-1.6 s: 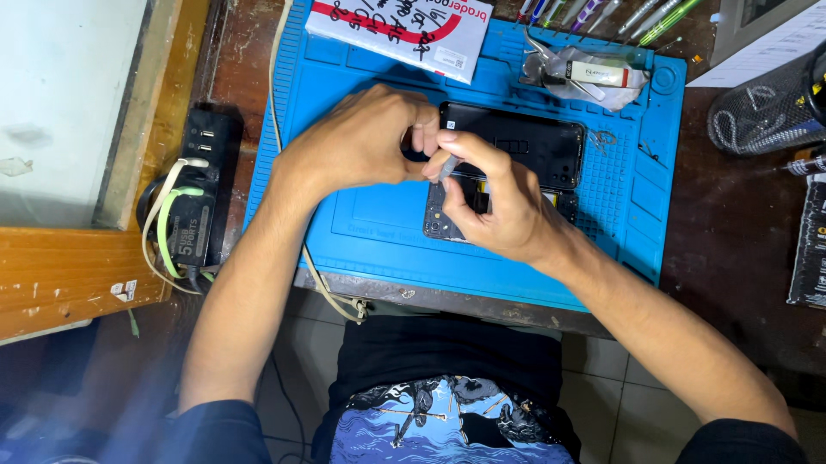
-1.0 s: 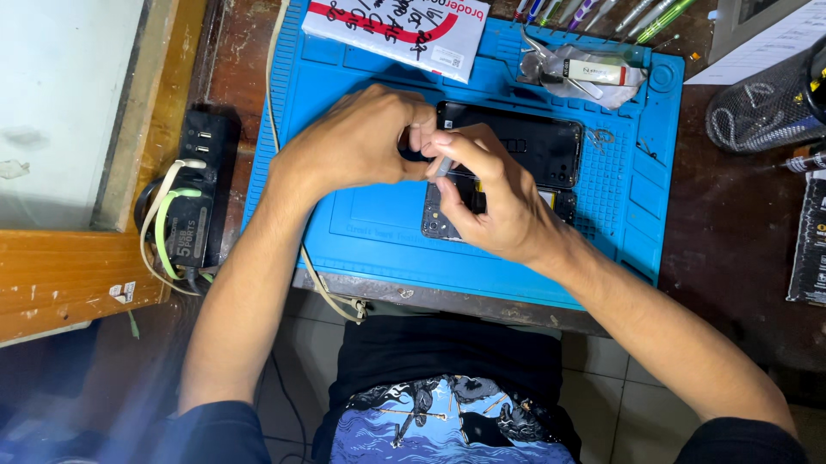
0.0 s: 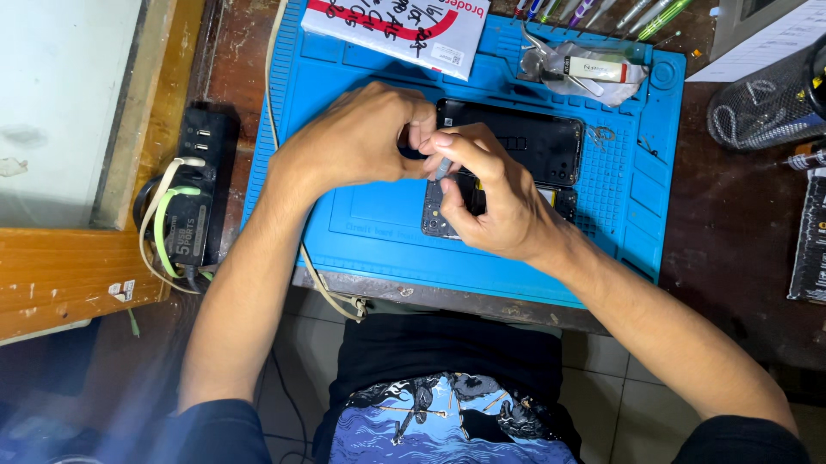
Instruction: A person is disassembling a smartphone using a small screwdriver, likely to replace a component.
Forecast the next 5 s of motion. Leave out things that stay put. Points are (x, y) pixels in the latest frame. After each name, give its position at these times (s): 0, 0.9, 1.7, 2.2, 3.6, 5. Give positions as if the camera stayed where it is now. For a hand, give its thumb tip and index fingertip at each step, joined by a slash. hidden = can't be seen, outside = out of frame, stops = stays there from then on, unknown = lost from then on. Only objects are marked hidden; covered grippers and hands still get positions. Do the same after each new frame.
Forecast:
silver precision screwdriver with red cap: (443, 165) (444, 162) (445, 157) (445, 164) (443, 165) (459, 144)
left hand: (431, 169)/(412, 153) (424, 168)/(412, 152) (427, 171)/(414, 153) (426, 172)/(416, 153) (426, 169)/(413, 153) (420, 163)/(429, 159)
right hand: (445, 176)/(441, 142) (437, 172)/(444, 139) (439, 172)/(446, 137) (435, 177)/(448, 138) (436, 177)/(442, 143) (443, 167)/(469, 102)

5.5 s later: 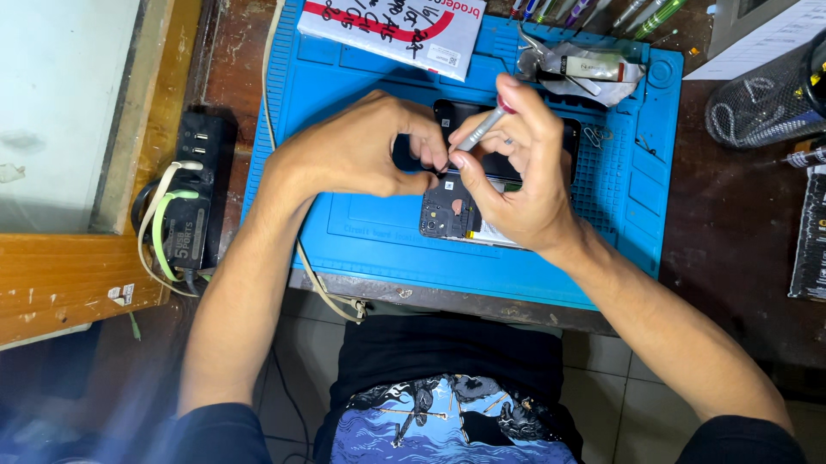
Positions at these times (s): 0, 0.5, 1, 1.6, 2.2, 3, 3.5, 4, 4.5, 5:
silver precision screwdriver with red cap: (476, 134) (514, 120) (455, 162) (438, 184) (436, 190) (438, 192) (437, 190) (436, 192) (436, 192) (431, 197)
left hand: (428, 182)/(438, 175) (452, 151)/(457, 153) (434, 169)/(426, 154) (423, 185)/(418, 163) stops
right hand: (453, 158)/(501, 86) (481, 143)/(554, 67) (434, 187)/(465, 120) (419, 200)/(443, 155) (433, 201)/(433, 167) (438, 199)/(438, 168) (446, 195)/(434, 168) (444, 196)/(433, 169) (436, 200)/(433, 171) (426, 203)/(432, 177)

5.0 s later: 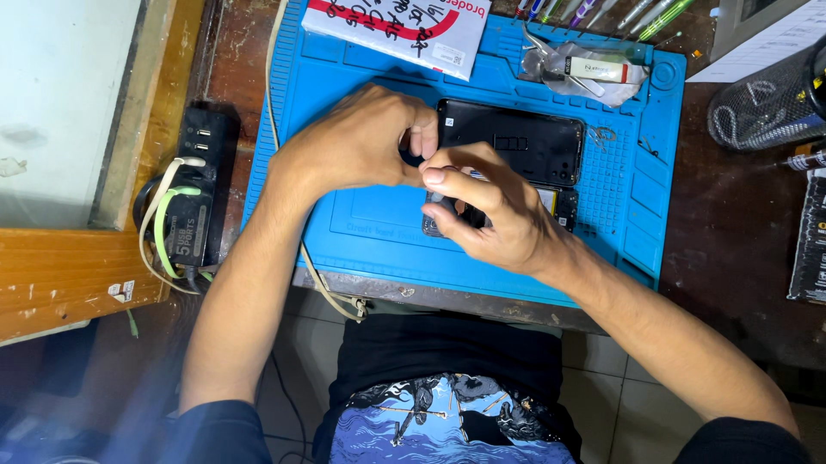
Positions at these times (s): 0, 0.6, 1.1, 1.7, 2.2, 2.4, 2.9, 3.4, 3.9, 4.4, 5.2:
silver precision screwdriver with red cap: (435, 196) (436, 199) (438, 197) (439, 192) (440, 187) (439, 192) (439, 187) (467, 157) (523, 116) (523, 118) (443, 190)
left hand: (429, 181)/(421, 163) (429, 180)/(421, 165) (428, 182)/(419, 165) (434, 183)/(423, 161) (434, 182)/(423, 159) (434, 181)/(424, 159) (432, 181)/(425, 159) (430, 173)/(434, 170) (448, 178)/(451, 180) (451, 177)/(448, 178) (443, 185)/(435, 153)
right hand: (429, 202)/(437, 175) (426, 204)/(438, 178) (441, 201)/(437, 177) (436, 198)/(430, 165) (435, 197)/(427, 158) (436, 201)/(428, 162) (433, 198)/(429, 152) (451, 180)/(487, 104) (487, 142)/(572, 55) (487, 143)/(571, 60) (431, 208)/(440, 146)

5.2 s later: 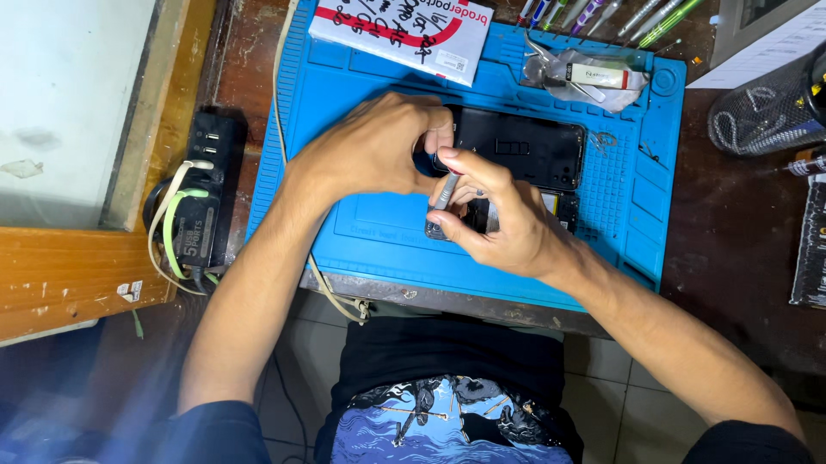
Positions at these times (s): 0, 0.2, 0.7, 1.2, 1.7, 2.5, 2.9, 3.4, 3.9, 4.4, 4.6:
silver precision screwdriver with red cap: (445, 193) (437, 209) (435, 211) (433, 214) stops
right hand: (433, 211)/(442, 150) (430, 217)/(428, 175) (427, 227)/(414, 218) (426, 238)/(413, 221) (435, 227)/(419, 206) (429, 232)/(419, 215) (436, 221)/(422, 198) (435, 225)/(422, 201) (432, 229)/(418, 213) (434, 233)/(417, 218) (437, 234)/(415, 231)

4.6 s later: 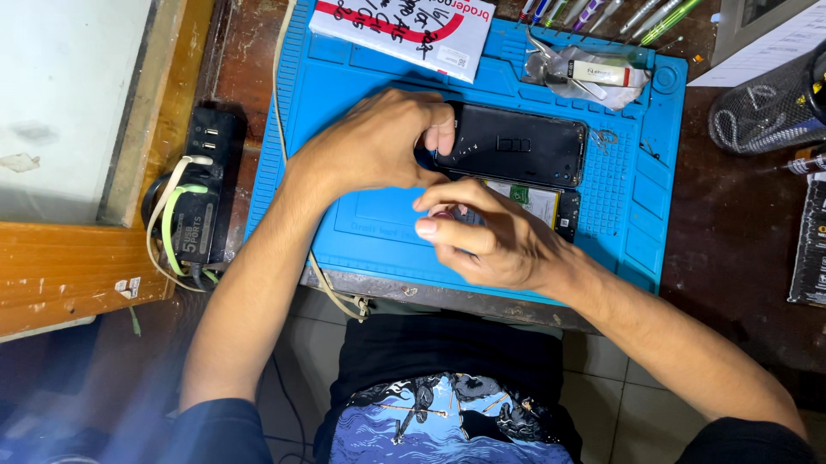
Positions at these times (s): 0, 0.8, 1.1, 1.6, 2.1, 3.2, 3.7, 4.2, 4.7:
silver precision screwdriver with red cap: (436, 215) (434, 219) (437, 207) (438, 206) (449, 199) (633, 67) (602, 50) (530, 102) (537, 101)
left hand: (444, 188)/(438, 152) (442, 187)/(438, 151) (442, 186)/(438, 151) (440, 187)/(438, 151) (446, 173)/(442, 156) (462, 142)/(474, 131) (461, 138)/(468, 123) (458, 134)/(454, 126) (458, 146)/(453, 136)
right hand: (438, 230)/(416, 228) (436, 227)/(418, 211) (438, 227)/(418, 211) (442, 226)/(419, 216) (437, 215)/(441, 166) (573, 85)/(707, 14) (589, 72)/(632, 7) (555, 108)/(538, 92) (525, 155)/(515, 140)

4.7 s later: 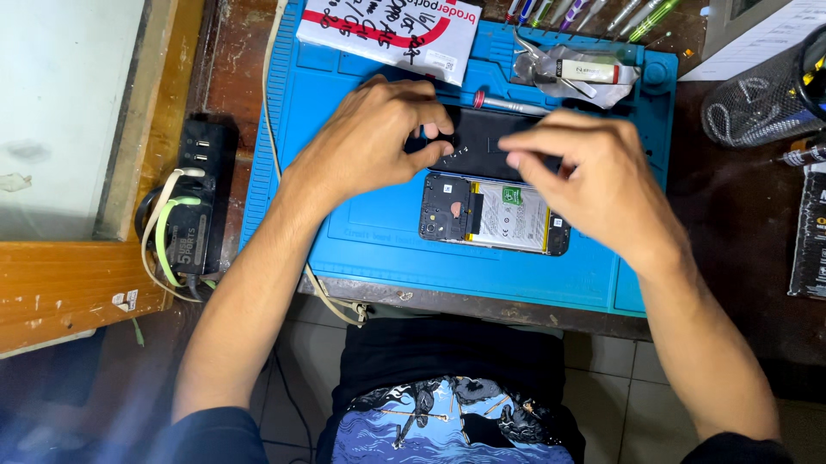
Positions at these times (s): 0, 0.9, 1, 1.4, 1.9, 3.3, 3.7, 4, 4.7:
silver precision screwdriver with red cap: (516, 106) (516, 106) (516, 106) (516, 106) (516, 106) (516, 106) (516, 106) (516, 106) (523, 126)
small black motherboard cover plate: (445, 208) (445, 208) (445, 216) (447, 207) (470, 170) (528, 130) (526, 131) (532, 130) (522, 152)
black phone back cover: (493, 144) (493, 144) (493, 144) (493, 144) (493, 144) (493, 144) (493, 144) (493, 144) (486, 176)
left hand: (447, 149)/(442, 139) (444, 191)/(450, 178) (445, 194)/(451, 177) (448, 205)/(461, 175) (469, 140)/(479, 125) (457, 130)/(453, 127) (455, 130)/(451, 127) (456, 132)/(452, 128) (448, 138)/(435, 122)
right hand: (513, 156)/(503, 141) (470, 217)/(482, 204) (463, 212)/(479, 206) (467, 203)/(470, 196) (484, 164)/(489, 127) (535, 119)/(545, 102) (532, 126)/(540, 110) (488, 251)/(488, 175) (490, 249)/(485, 174)

